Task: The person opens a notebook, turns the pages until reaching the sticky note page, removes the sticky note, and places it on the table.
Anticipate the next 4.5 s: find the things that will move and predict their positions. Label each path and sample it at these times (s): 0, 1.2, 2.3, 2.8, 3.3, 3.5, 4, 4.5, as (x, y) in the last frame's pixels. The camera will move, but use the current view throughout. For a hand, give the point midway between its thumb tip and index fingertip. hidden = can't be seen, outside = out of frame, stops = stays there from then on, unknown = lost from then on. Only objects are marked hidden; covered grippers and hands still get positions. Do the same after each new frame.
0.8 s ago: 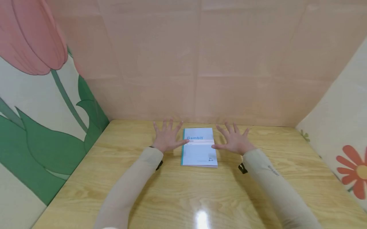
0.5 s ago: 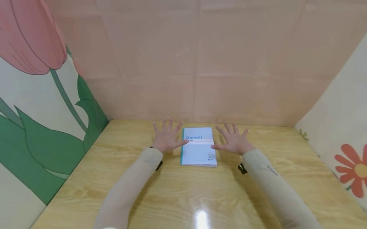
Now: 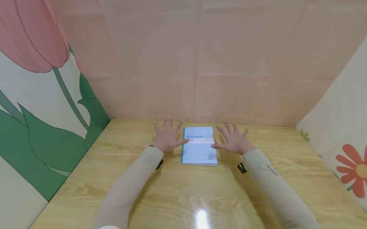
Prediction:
left hand: (193, 130) (195, 137) (194, 153) (197, 151) (221, 153) (222, 158) (222, 162) (223, 158)
right hand: (221, 135) (222, 140) (221, 155) unknown

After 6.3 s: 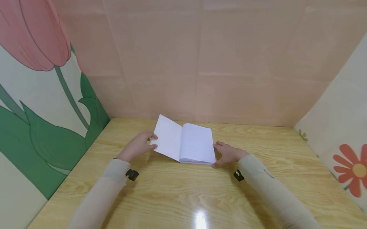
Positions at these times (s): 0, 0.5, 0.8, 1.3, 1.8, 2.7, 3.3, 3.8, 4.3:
left hand: (164, 143) (161, 151) (160, 154) (160, 155) (162, 143) (201, 138) (206, 151) (207, 158) (207, 161)

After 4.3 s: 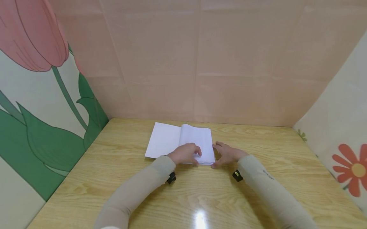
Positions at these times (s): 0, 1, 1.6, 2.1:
left hand: (206, 161) (206, 156) (203, 148) (189, 136)

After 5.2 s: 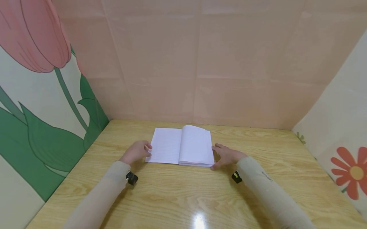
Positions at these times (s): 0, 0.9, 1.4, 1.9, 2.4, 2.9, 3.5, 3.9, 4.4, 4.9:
left hand: (158, 152) (205, 140) (210, 156) (210, 162) (209, 163) (209, 159) (210, 160) (209, 155) (201, 146) (186, 139)

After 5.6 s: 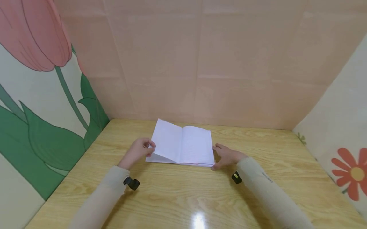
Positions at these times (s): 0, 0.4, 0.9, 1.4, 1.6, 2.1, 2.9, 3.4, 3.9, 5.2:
left hand: (161, 149) (158, 156) (158, 159) (158, 159) (158, 158) (168, 145) (207, 155) (208, 162) (207, 163) (210, 157)

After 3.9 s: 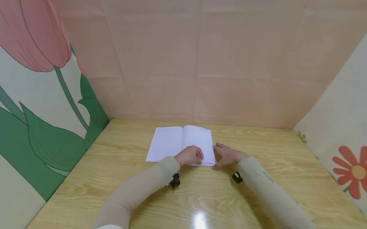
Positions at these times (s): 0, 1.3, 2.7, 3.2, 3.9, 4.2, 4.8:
left hand: (208, 162) (210, 157) (187, 137) (174, 135) (160, 142) (159, 145) (157, 153)

